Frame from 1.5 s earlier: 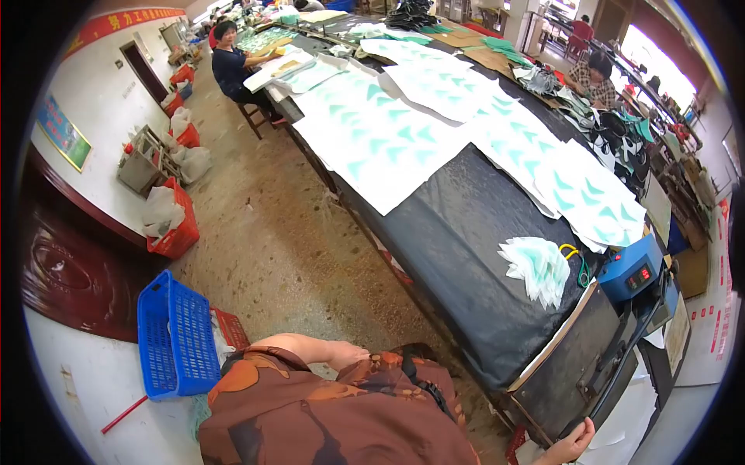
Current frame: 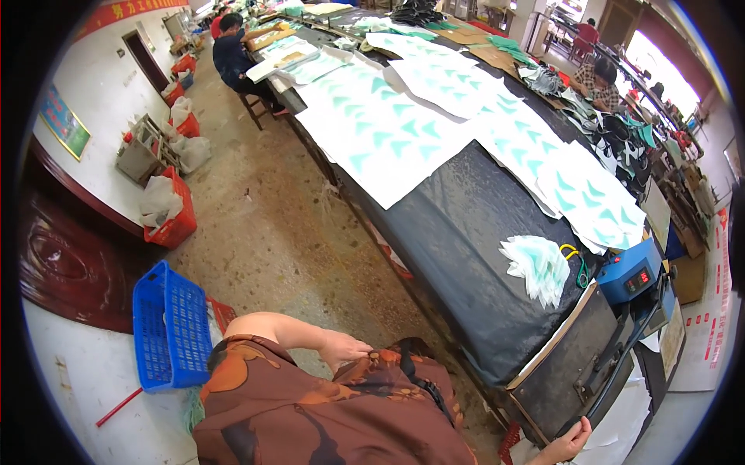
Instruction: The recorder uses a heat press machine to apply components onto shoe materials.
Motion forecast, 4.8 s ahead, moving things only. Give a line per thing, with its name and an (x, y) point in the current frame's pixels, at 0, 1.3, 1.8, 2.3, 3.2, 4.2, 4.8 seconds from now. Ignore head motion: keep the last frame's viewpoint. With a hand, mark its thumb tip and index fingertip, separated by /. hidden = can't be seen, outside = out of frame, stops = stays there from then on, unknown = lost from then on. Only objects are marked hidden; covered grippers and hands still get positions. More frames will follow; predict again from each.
heat press upper plate with lever handle: (579, 374) (575, 372) (575, 372) (579, 378) (584, 398) (579, 404) (578, 407)
left hand: (338, 377)/(368, 359) (326, 388)/(357, 369) (335, 401)/(353, 387) (350, 423)/(361, 408) (328, 406)/(336, 398) (330, 407)/(335, 396) (349, 383)/(347, 374)

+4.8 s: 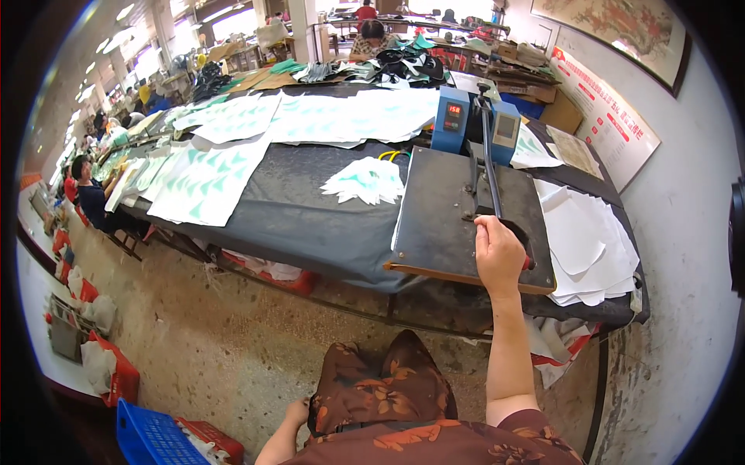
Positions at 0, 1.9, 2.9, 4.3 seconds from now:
heat press upper plate with lever handle: (471, 217) (456, 222) (470, 216) (468, 215)
left hand: (312, 401)/(307, 395) (324, 387)/(325, 389) (318, 389)/(320, 390) (318, 388)/(319, 389)
right hand: (484, 225)/(483, 222) (488, 227)/(485, 223) (486, 230)/(485, 226) (497, 270)/(496, 249)

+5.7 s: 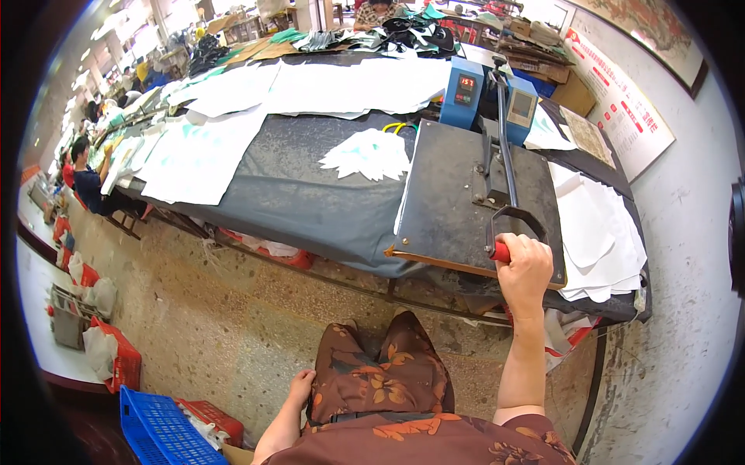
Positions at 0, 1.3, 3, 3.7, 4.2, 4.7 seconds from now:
heat press upper plate with lever handle: (480, 201) (482, 196) (517, 143) (513, 148) stops
white backing paper sheet: hidden hidden (472, 234) (486, 239) (494, 234) (486, 226)
left hand: (314, 372)/(315, 372) (489, 271)/(521, 238) (375, 232)/(377, 243) (399, 227)/(393, 231) (400, 221)/(398, 213) (404, 212)/(406, 209)
right hand: (505, 252)/(505, 243) (501, 253)/(505, 253) (620, 46)/(615, 32) (560, 278)/(563, 285) (565, 275)/(582, 261) (563, 260)/(561, 254)

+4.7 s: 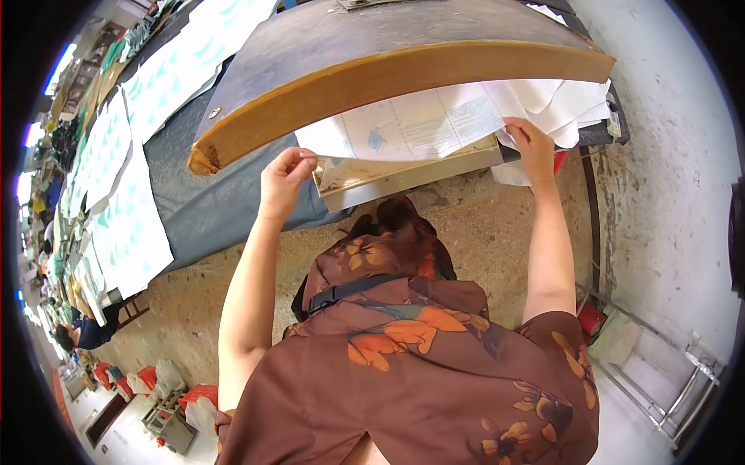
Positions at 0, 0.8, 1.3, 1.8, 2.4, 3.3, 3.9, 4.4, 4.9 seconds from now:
white backing paper sheet: (405, 126) (318, 181) (176, 283) (206, 221) (221, 209) (227, 184) stops
green V-shaped shoe piece: hidden hidden (340, 71) (340, 71) (340, 71) (340, 71) (340, 71) (316, 83) (203, 146)
left hand: (313, 163)/(313, 156) (187, 248)/(182, 247) (94, 349)/(90, 340) (121, 234)/(124, 232) (141, 184)/(144, 186) (224, 184)/(227, 171) (241, 162)/(244, 153) (243, 146)/(254, 144) (221, 131)/(245, 143)
right hand: (512, 127)/(508, 120) (515, 201)/(516, 191) (218, 265)/(197, 262) (210, 133)/(215, 133) (220, 185)/(217, 166) (244, 150)/(247, 147) (402, 72)/(413, 80) (327, 76)/(331, 75) (212, 149)/(219, 144)

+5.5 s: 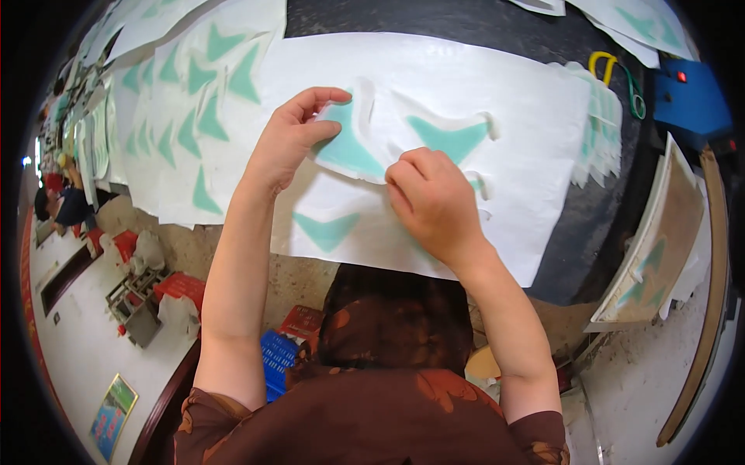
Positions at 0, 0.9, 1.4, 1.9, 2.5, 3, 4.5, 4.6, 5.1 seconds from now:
green V-shaped shoe piece: (347, 145) (326, 179) (333, 179) stops
green V-shaped shoe piece: (652, 256) (652, 256) (652, 256) (652, 256) (653, 253) (678, 302) (334, 131) (339, 132) (341, 132)
left hand: (337, 130)/(347, 101) (306, 179)/(303, 146) (344, 158)/(346, 123) (548, 272)/(555, 255) (534, 271)/(541, 253) (549, 260)/(552, 219) (300, 140)/(310, 132) (303, 140)/(316, 134) (301, 121)/(323, 102)
right hand: (400, 185)/(401, 183) (391, 176)/(386, 175) (628, 298)/(627, 294) (656, 270)/(651, 272) (664, 264)/(659, 267) (647, 296)/(660, 310) (400, 102)/(394, 105) (409, 105)/(405, 107) (633, 321)/(637, 318)

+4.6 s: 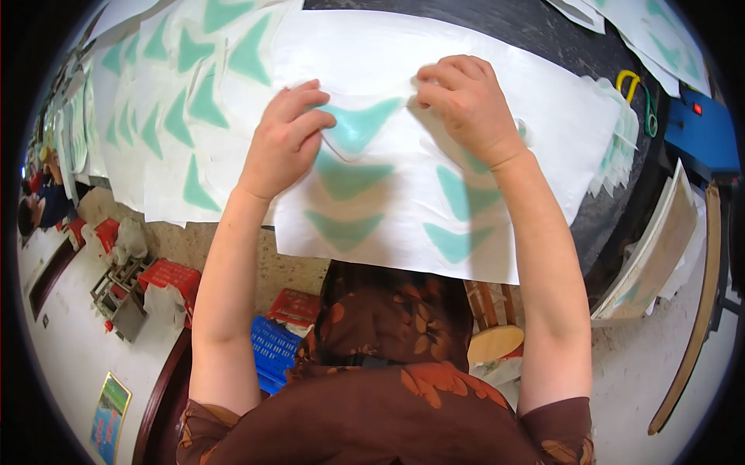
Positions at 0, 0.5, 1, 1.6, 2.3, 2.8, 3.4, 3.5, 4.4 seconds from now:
green V-shaped shoe piece: (359, 123) (339, 116) stops
green V-shaped shoe piece: (629, 294) (629, 294) (629, 294) (629, 294) (629, 294) (629, 294) (629, 294) (631, 289) (560, 361)
left hand: (311, 129)/(328, 123) (320, 112)/(350, 91) (503, 225)/(522, 220) (505, 230)/(517, 224) (579, 313)/(591, 312) (592, 312)/(599, 309) (582, 272)/(587, 267) (582, 272)/(587, 267) (573, 350)/(595, 328)
right hand: (437, 99)/(432, 101) (627, 319)/(630, 316) (625, 312)/(615, 310) (622, 315)/(624, 315) (619, 318)/(624, 317) (583, 316)/(592, 314) (587, 316)/(595, 318) (587, 313)/(594, 314) (612, 372)/(611, 365)

